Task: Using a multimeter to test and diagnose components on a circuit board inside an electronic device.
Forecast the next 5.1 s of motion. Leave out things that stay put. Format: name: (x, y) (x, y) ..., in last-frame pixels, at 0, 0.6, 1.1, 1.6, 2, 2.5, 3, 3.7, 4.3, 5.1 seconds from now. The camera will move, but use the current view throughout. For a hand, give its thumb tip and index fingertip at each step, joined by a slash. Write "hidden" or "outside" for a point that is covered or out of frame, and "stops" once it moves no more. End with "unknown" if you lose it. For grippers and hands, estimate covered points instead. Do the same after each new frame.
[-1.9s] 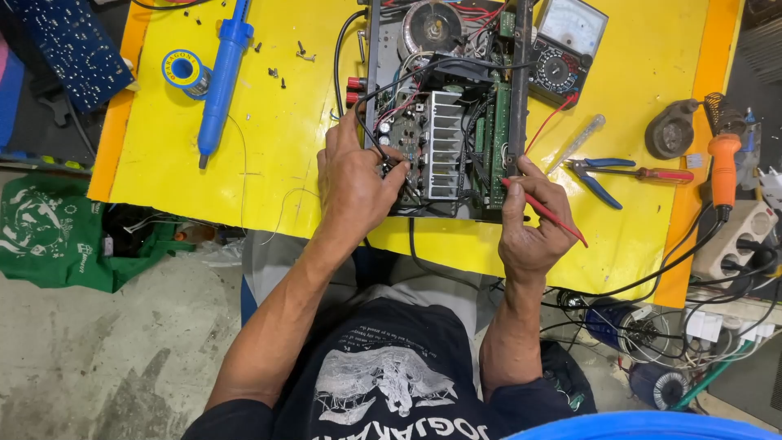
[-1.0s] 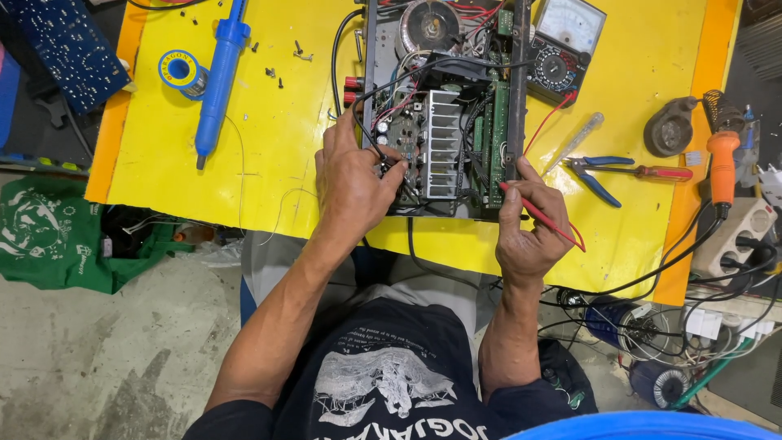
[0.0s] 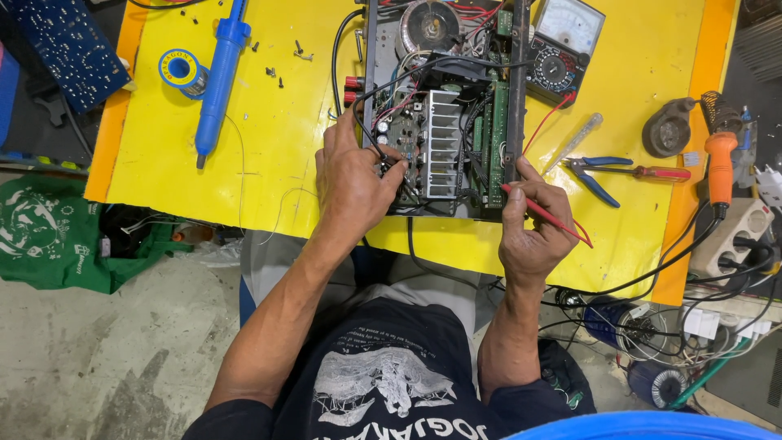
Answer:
red multimeter probe: (542, 213) (543, 214) (546, 213) (546, 212) (543, 214) (545, 223) (544, 222) (540, 223) (505, 228) (507, 228)
right hand: (516, 185)/(517, 190) (515, 189)/(515, 194) (517, 189)/(516, 194) (518, 190)/(518, 192) (514, 190)/(514, 195) (514, 200)/(515, 204) (514, 197)/(516, 201) (515, 196)/(515, 200) (496, 206)/(500, 204) (497, 204)/(500, 202)

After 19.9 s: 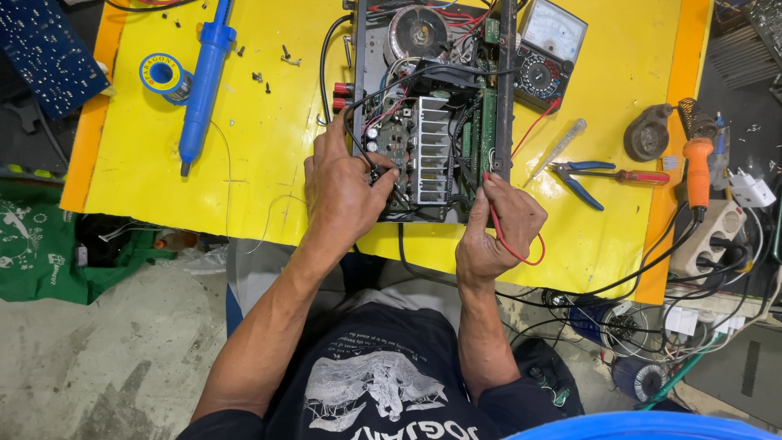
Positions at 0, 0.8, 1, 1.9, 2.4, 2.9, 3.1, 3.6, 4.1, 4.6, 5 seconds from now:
red multimeter probe: (494, 214) (506, 218) (530, 222) (492, 221) stops
right hand: (482, 190)/(483, 182) (493, 192)/(499, 184) (521, 199)/(528, 186) (487, 195)/(492, 183) stops

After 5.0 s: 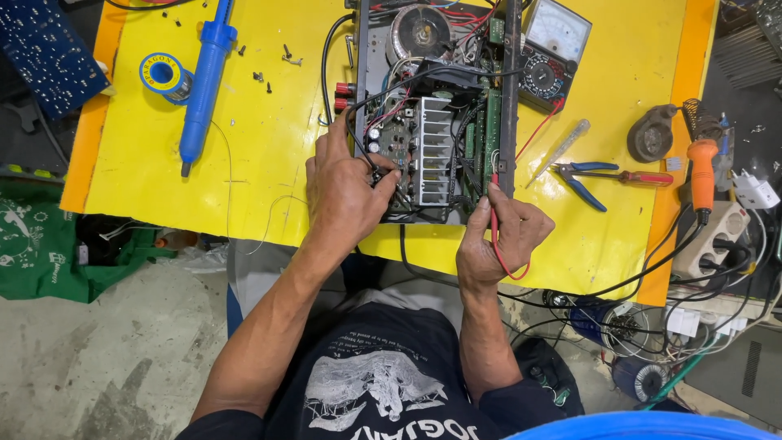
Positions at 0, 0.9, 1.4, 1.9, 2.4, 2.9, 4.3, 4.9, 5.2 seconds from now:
red multimeter probe: (494, 221) (528, 208) (522, 203) (517, 196) (518, 195) (517, 195) (516, 195) (516, 201) (516, 202)
right hand: (488, 199)/(492, 186) (510, 189)/(527, 174) (508, 183)/(519, 172) (494, 170)/(501, 160) (494, 171)/(500, 162) (498, 173)/(501, 165) (495, 173)/(499, 165) (496, 177)/(500, 169) (496, 180)/(499, 173)

